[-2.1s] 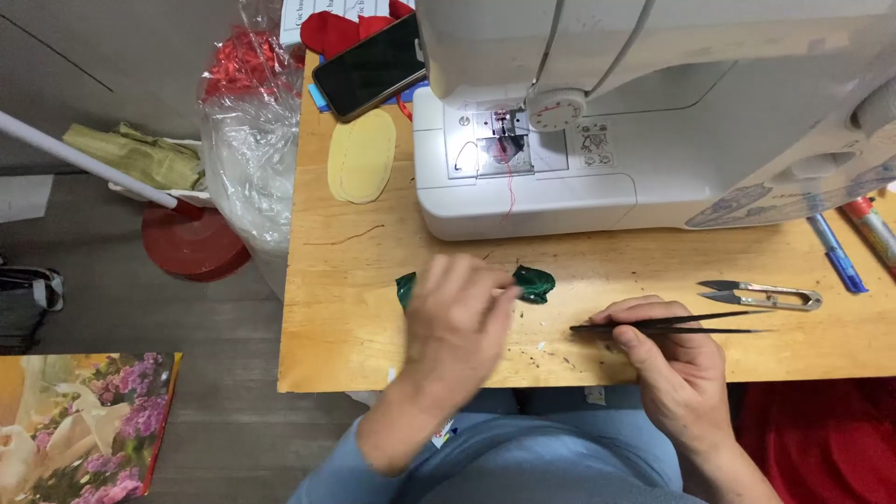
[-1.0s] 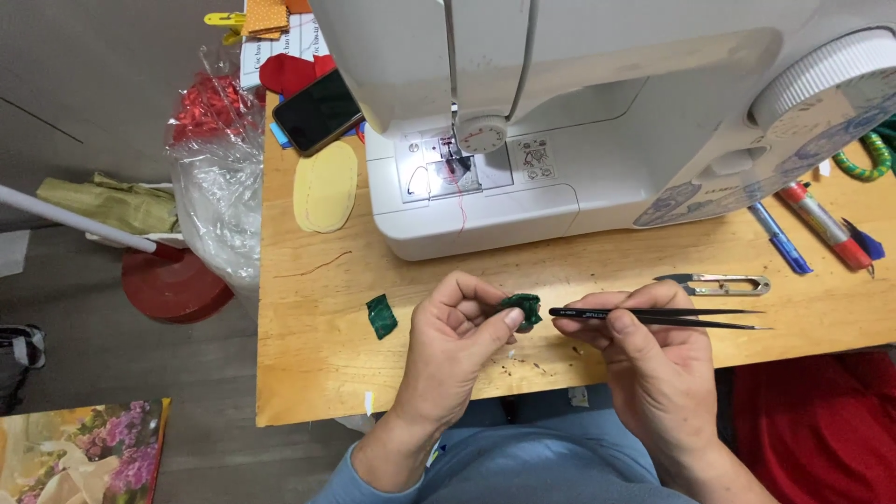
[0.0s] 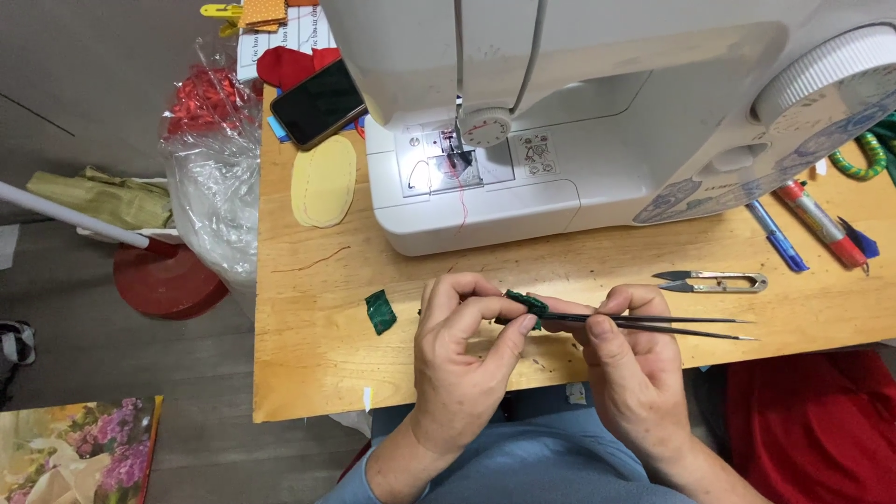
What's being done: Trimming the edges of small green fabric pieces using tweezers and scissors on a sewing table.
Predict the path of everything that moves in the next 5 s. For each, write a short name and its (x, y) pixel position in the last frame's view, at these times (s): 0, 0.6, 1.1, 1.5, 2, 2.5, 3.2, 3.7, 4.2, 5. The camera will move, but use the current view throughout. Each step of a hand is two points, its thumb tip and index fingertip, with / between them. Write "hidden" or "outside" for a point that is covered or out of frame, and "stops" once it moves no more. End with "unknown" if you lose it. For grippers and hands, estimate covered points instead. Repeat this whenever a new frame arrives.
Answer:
black tweezers: (630, 322) (639, 331) (637, 319) (635, 315) (653, 359) (653, 371) (601, 318) hidden hidden hidden
rounded green fabric piece: (526, 307) (530, 313) (530, 307) (531, 312) (532, 304) (532, 314) (498, 305) (516, 316) (502, 300) (521, 289)
left hand: (528, 317)/(524, 313) (540, 328)/(529, 328) (533, 320)/(524, 312) (540, 327)/(531, 325) (537, 319)/(528, 321) (541, 326)/(534, 326) (521, 310)/(480, 283) (517, 321)/(522, 285) (522, 320)/(472, 275) (514, 300)/(510, 298)
right hand: (601, 322)/(608, 315) (602, 330)/(614, 322) (606, 316)/(611, 310) (608, 315)/(610, 310) (588, 342)/(602, 336) (588, 349)/(599, 345) (582, 323)/(578, 311) (530, 337)/(519, 282) (533, 337)/(511, 303) (538, 336)/(525, 301)

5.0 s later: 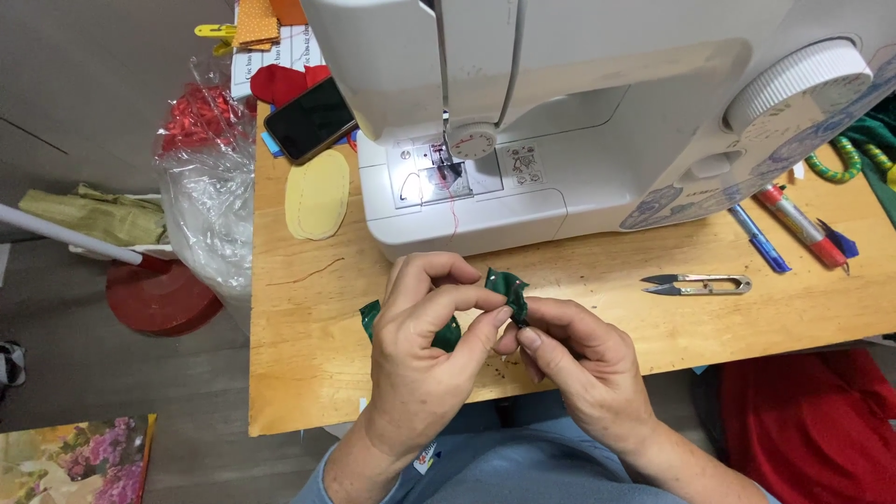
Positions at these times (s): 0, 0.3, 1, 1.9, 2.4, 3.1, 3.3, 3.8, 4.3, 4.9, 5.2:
black tweezers: hidden hidden hidden (559, 318) (575, 323) (565, 321) (563, 314) (555, 305) (551, 290) (562, 277) (562, 277)
rounded green fabric piece: (508, 294) (511, 297) (526, 335) (515, 326) (520, 321) (517, 317) (515, 317) (492, 315) (464, 307) (514, 318) (538, 322)
left hand: (502, 305)/(498, 303) (507, 307)/(500, 315) (510, 329)/(512, 328) (503, 327)/(499, 313) (487, 319)/(505, 308) (484, 320)/(504, 315) (509, 330)/(508, 318) (498, 322)/(487, 291) (465, 311)/(447, 290) (526, 318)/(512, 309) (552, 322)/(536, 309)
right hand: (527, 340)/(514, 306) (532, 342)/(523, 307) (543, 344)/(524, 310) (555, 307)/(517, 300) (552, 332)/(559, 303) (543, 328)/(541, 306) (534, 332)/(530, 324) (535, 319)/(511, 310) (526, 307)/(493, 282) (866, 192)/(861, 190) (851, 145)/(862, 134)

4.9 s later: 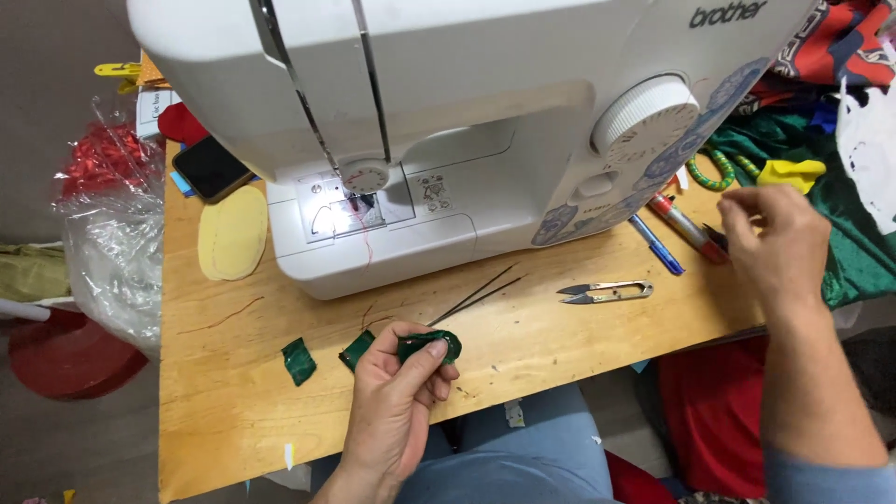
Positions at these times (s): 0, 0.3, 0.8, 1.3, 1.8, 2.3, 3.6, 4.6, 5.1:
large scissors with green-yellow handles: (714, 167) (706, 162) (731, 140) (765, 140) (793, 148) hidden (533, 433) (495, 433) (490, 435)
rounded green fabric piece: (431, 346) (453, 347) (453, 353) (463, 356) (460, 365) (457, 343) (461, 363) (441, 363) (430, 367)
left hand: (443, 344)/(430, 336) (466, 346)/(451, 334) (460, 349)/(447, 352) (469, 354)/(448, 352) (468, 364)/(448, 360) (454, 343)/(452, 341) (467, 360)/(461, 343) (449, 362)/(439, 346) (436, 364)/(432, 342)
right hand: (729, 202)/(726, 200) (721, 160)/(728, 151) (740, 147)/(745, 150) (773, 108)/(777, 121) (813, 137)/(825, 117) unknown

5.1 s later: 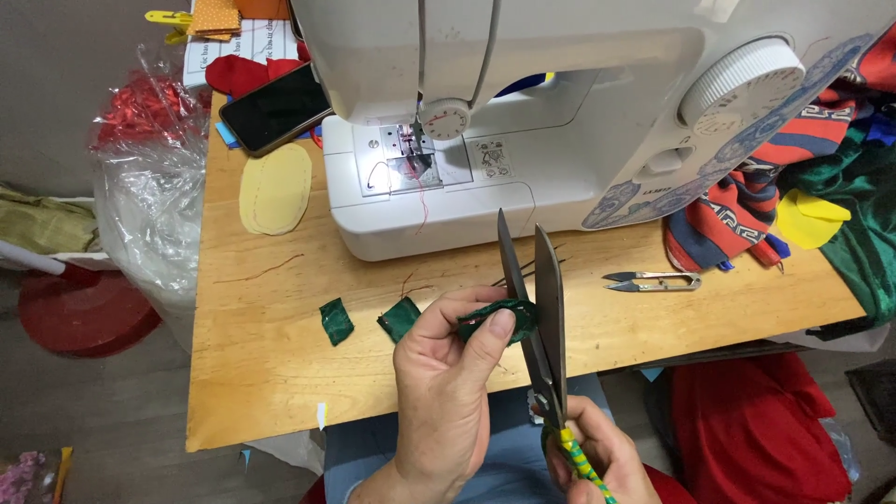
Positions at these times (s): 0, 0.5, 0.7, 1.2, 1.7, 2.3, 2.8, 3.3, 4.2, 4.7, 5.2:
large scissors with green-yellow handles: (552, 399) (548, 397) (545, 397) (542, 396) (534, 399) (531, 405) (528, 409) (526, 409) (539, 406) (646, 354) (650, 319)
rounded green fabric piece: (500, 321) (493, 319) (487, 319) (484, 321) (468, 314) (465, 324) (455, 328) (450, 331) (448, 326) (534, 377) (561, 410)
left hand: (507, 317)/(502, 296) (502, 314)/(496, 295) (491, 308)/(491, 300) (490, 308)/(488, 308) (475, 297)/(465, 318) (470, 316)/(463, 332) (466, 321)/(448, 342) (463, 326)/(450, 339) (453, 329)/(451, 326) (533, 385)/(511, 378) (562, 420)/(546, 410)
right hand: (579, 483)/(535, 410) (565, 483)/(538, 411) (573, 482)/(535, 416) (564, 487)/(532, 415) (558, 487)/(527, 426) (583, 490)/(521, 429) (562, 486)/(523, 430) (563, 500)/(527, 434) (572, 491)/(534, 434) (641, 485)/(597, 365) (585, 410)/(606, 343)

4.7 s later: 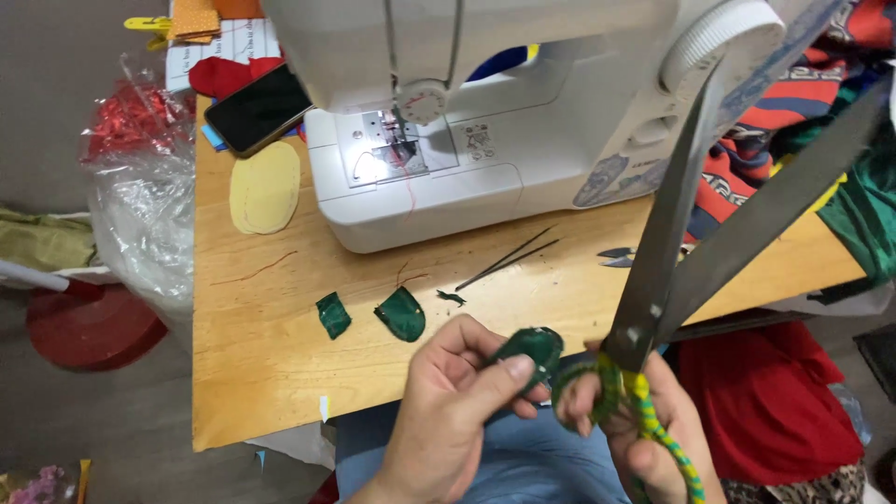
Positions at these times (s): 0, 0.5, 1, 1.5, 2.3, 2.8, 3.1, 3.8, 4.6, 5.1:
large scissors with green-yellow handles: (637, 325) (642, 291) (604, 392) (565, 382) (549, 375) (549, 381) (552, 385) (572, 405) (590, 413) (588, 411)
rounded green fabric piece: (528, 356) (557, 387) (522, 346) (511, 301) (494, 298) (486, 303) (488, 308) (496, 326) (497, 332) (497, 335)
left hand: (528, 363)/(506, 358) (558, 396)/(543, 388) (520, 335)/(515, 336) (502, 305)/(500, 303) (487, 297)/(485, 296) (482, 301)/(475, 299) (483, 302)/(481, 295) (491, 314)/(492, 300) (492, 313)/(499, 310) (492, 324)/(490, 326)
right hand: (635, 452)/(591, 340) (581, 385)/(599, 317) (654, 487)/(586, 401) (587, 470)/(558, 397) (569, 459)/(535, 399) (569, 467)/(541, 403) (572, 474)/(552, 408) (599, 481)/(576, 441) (657, 470)/(587, 449) (624, 474)/(591, 440)

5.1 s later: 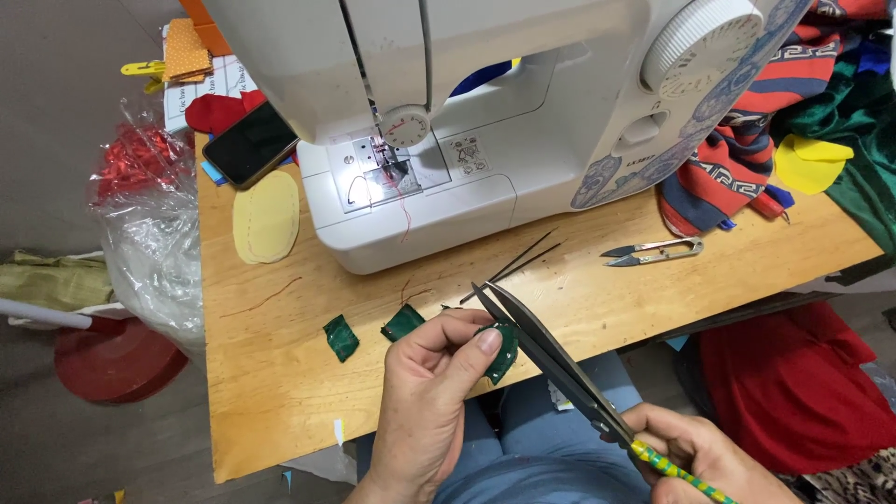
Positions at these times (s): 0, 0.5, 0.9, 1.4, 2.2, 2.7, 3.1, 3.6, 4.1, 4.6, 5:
large scissors with green-yellow handles: (602, 417) (614, 412) (612, 422) (591, 423) (590, 419) (589, 419) (617, 418) (630, 418) (664, 421) (649, 404) (633, 409)
rounded green fabric piece: (498, 350) (473, 334) (480, 349) (495, 353) (496, 350) (495, 350) (483, 346) (509, 395) (473, 396) (362, 403) (362, 403)
left hand: (493, 339)/(491, 341) (492, 343)/(476, 313) (492, 347)/(485, 359) (507, 350)/(498, 361) (508, 348)/(489, 354) (511, 349)/(493, 356) (499, 357)/(485, 346) (516, 390)/(506, 326) (483, 387)/(466, 371) (366, 351)/(348, 336) (396, 319)/(389, 324)
right hand: (643, 480)/(607, 446) (666, 478)/(618, 443) (650, 501)/(615, 444) (641, 501)/(597, 447) (637, 492)/(594, 442) (630, 494)/(599, 456) (651, 491)/(616, 443) outside/(624, 452) (704, 500)/(675, 426) (681, 474)/(652, 418) (676, 457)/(637, 420)

